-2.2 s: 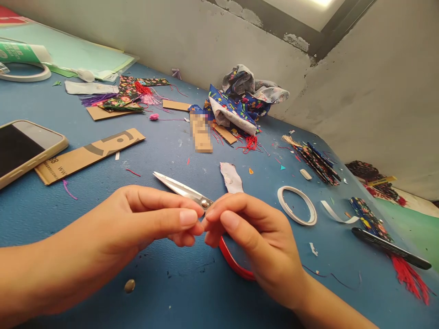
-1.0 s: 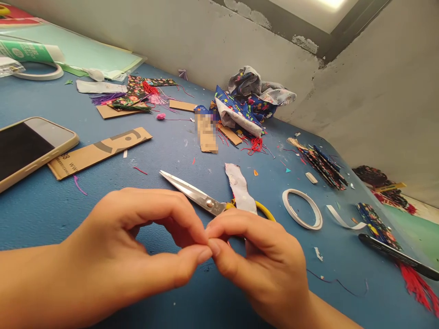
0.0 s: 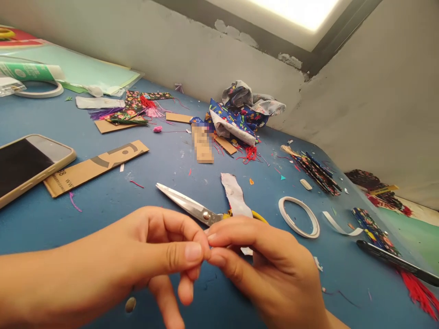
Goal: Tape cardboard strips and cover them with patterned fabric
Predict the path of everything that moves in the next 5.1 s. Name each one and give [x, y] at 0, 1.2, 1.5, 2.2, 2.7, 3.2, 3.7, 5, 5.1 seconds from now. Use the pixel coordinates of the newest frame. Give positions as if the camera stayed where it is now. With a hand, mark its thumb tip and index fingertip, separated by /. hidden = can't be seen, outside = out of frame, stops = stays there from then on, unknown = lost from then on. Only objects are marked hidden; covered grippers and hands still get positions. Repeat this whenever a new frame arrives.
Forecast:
left hand: [217, 248]/[204, 267] [212, 245]/[205, 260] [211, 250]/[206, 263] [206, 245]/[200, 263] [207, 260]/[218, 266] [212, 253]/[206, 266] [211, 244]/[210, 262] stops
right hand: [204, 252]/[204, 247] [216, 247]/[203, 239] [213, 246]/[200, 245] [217, 247]/[202, 246] [215, 246]/[206, 257] [217, 244]/[207, 241] [217, 247]/[207, 244] [207, 250]/[204, 243] [207, 249]/[204, 244]

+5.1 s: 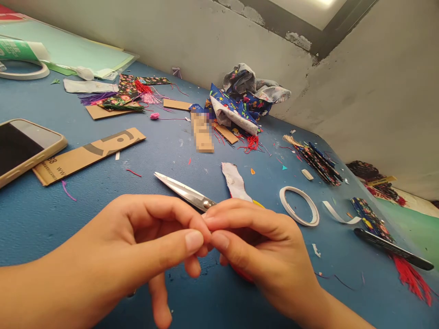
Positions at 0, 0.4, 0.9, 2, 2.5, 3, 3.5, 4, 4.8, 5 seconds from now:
red and yellow handled scissors: [206, 203] [206, 203] [206, 203] [206, 203] [206, 203] [206, 203] [199, 214] [194, 149] [212, 149] [212, 149]
long printed cardboard strip: [90, 155] [90, 155] [90, 155] [90, 155] [90, 155] [101, 170] [114, 188] [183, 224] [161, 52] [171, 63]
patterned fabric strip with white back: [235, 185] [235, 185] [235, 185] [235, 185] [235, 185] [235, 185] [219, 193] [210, 145] hidden hidden
left hand: [210, 232]/[210, 250] [213, 231]/[206, 250] [210, 249]/[208, 248] [209, 252]/[196, 245] [175, 172]/[173, 158] [135, 143]/[138, 131] [169, 203]/[192, 185] [192, 244]/[219, 206] [117, 105]/[133, 87] [145, 103]/[152, 102]

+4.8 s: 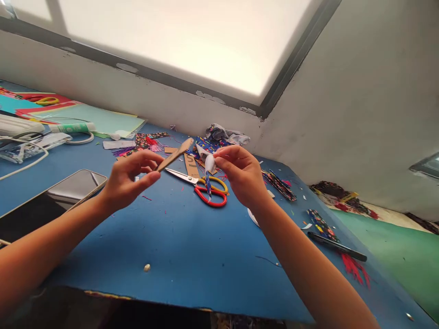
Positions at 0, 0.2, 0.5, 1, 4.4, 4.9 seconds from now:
long printed cardboard strip: [175, 154] [177, 152] [190, 170] [206, 221] [174, 227] [174, 227]
patterned fabric strip with white back: [209, 174] [203, 243] [199, 253] [226, 271] hidden hidden
thin white tape roll: [253, 217] [253, 217] [253, 217] [253, 217] [263, 214] [238, 194]
left hand: [161, 170]/[164, 162] [167, 166]/[168, 163] [180, 182]/[178, 178] [201, 230]/[198, 220] unknown
right hand: [216, 160]/[220, 157] [210, 212]/[217, 211] [225, 237]/[224, 235] [248, 253]/[245, 224] [258, 218]/[257, 217] [261, 194]/[249, 194]

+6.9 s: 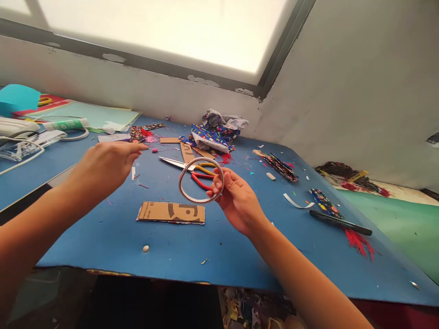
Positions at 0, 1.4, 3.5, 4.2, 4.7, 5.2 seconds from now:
thin white tape roll: [202, 180] [197, 185] [186, 197] [188, 195] [173, 192] [187, 187]
left hand: [142, 155]/[148, 149] [140, 170]/[144, 167] unknown
right hand: [223, 171]/[215, 172] [214, 180]/[206, 178] [201, 198]/[199, 194] [202, 195]/[199, 191] [193, 194]/[190, 191] [203, 190]/[198, 187]

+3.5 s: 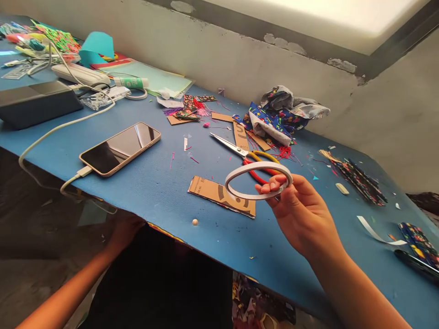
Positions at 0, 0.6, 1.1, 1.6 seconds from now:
thin white tape roll: [259, 181] [260, 179] [256, 171] [258, 169]
right hand: [286, 188]/[279, 182] [286, 185]/[279, 178] [290, 181]/[281, 176] [286, 179]/[278, 173]

